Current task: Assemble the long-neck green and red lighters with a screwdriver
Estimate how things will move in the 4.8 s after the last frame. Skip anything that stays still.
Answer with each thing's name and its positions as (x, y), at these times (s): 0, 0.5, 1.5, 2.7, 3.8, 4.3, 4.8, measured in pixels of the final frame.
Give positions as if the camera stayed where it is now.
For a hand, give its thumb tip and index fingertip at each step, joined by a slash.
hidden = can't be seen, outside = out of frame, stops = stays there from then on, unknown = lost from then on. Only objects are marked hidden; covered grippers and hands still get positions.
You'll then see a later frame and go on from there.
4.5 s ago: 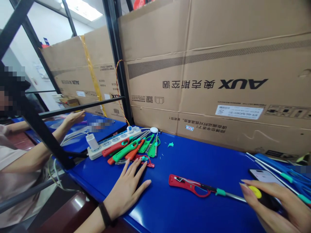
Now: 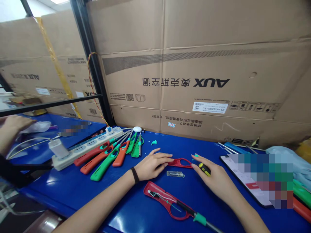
black and yellow screwdriver: (205, 170) (203, 183) (219, 177) hidden (184, 171) (194, 165) (189, 170)
red lighter shell half: (167, 201) (171, 204) (175, 181) (174, 195) stops
red lighter shell half: (176, 162) (179, 162) (179, 162) (179, 162) (176, 161) (176, 169) (173, 168)
metal lighter neck with green collar and wires: (207, 223) (207, 223) (221, 188) hidden (261, 208) stops
clear lighter fuel tank: (175, 174) (175, 174) (175, 174) (175, 172) (173, 168) (183, 163) (174, 167)
small green plastic trigger: (196, 155) (205, 164) stops
left hand: (165, 164)/(175, 162) (176, 231)/(176, 197) (168, 188)/(168, 175) (173, 175)/(172, 169) (174, 170)/(173, 166) (175, 175)/(173, 174) (175, 172)/(178, 165)
right hand: (193, 164)/(190, 156) (189, 191)/(193, 187) (201, 180)/(209, 182) unknown

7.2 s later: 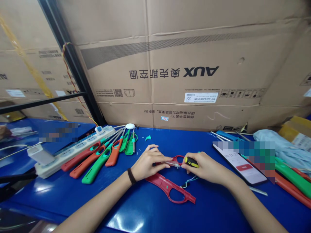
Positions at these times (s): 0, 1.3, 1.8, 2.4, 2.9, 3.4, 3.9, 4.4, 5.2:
black and yellow screwdriver: (192, 162) (191, 161) (191, 161) (185, 161) (183, 162) (193, 161) (193, 164) (192, 158) (192, 159)
metal lighter neck with green collar and wires: (251, 189) (251, 189) (251, 189) (251, 189) (251, 189) (213, 175) (211, 173) (210, 174) (212, 179)
clear lighter fuel tank: (172, 164) (171, 162) (171, 162) (166, 161) (164, 163) (165, 163) (165, 161) (165, 164) (164, 163)
right hand: (182, 165)/(184, 168) (181, 163)/(183, 166) (181, 163)/(183, 167) (178, 161)/(179, 164) (179, 164)/(177, 165) (184, 166)/(182, 166) (182, 170)/(186, 171) (182, 160)/(184, 162) (182, 161)/(182, 160)

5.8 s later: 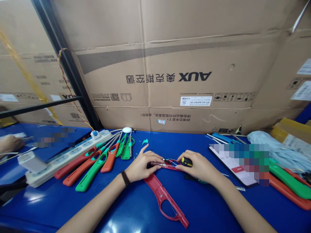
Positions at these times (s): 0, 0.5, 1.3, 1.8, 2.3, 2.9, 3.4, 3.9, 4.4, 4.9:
black and yellow screwdriver: (187, 162) (186, 161) (200, 168) (201, 168) (210, 162) (209, 171) (207, 172) (216, 170) (213, 173) (209, 173)
metal lighter neck with green collar and wires: (207, 181) (206, 181) (213, 181) (207, 175) (204, 173) (206, 175) (204, 175) (206, 174) (200, 173) (198, 173)
left hand: (160, 167)/(166, 164) (162, 163)/(162, 159) (168, 161)/(169, 159) (165, 159)/(164, 161) (165, 160)/(164, 162) (165, 168)/(164, 168) (168, 163)/(170, 160) (186, 174)/(184, 171) (183, 171)/(183, 171) (184, 171)/(185, 172)
right hand: (177, 166)/(179, 164) (177, 163)/(179, 165) (194, 176)/(197, 171) (192, 173)/(196, 172) (198, 161)/(196, 160) (198, 176)/(200, 175) (198, 178)/(199, 176) (205, 180)/(203, 171) (203, 178)/(204, 179) (199, 176)/(199, 176)

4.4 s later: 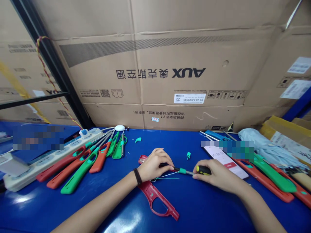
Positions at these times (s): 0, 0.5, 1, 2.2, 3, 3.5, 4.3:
left hand: (174, 169)/(175, 169) (176, 169)/(176, 171) (176, 171)/(174, 170) (172, 169)/(172, 169) (174, 169)/(174, 167) (173, 172)/(172, 170) (168, 168)/(167, 168)
right hand: (194, 175)/(195, 176) (190, 174)/(191, 174) (191, 173)/(192, 175) (189, 172)/(190, 173) stops

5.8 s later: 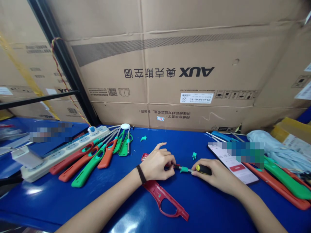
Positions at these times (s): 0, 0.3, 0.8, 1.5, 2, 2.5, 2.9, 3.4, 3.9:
left hand: (171, 167)/(175, 167) (171, 165)/(176, 165) (172, 167)/(174, 168) (174, 165)/(176, 164) (173, 165)/(177, 161) (176, 167)/(178, 164) (177, 170)/(179, 166) (174, 176)/(177, 164) (174, 173)/(179, 167)

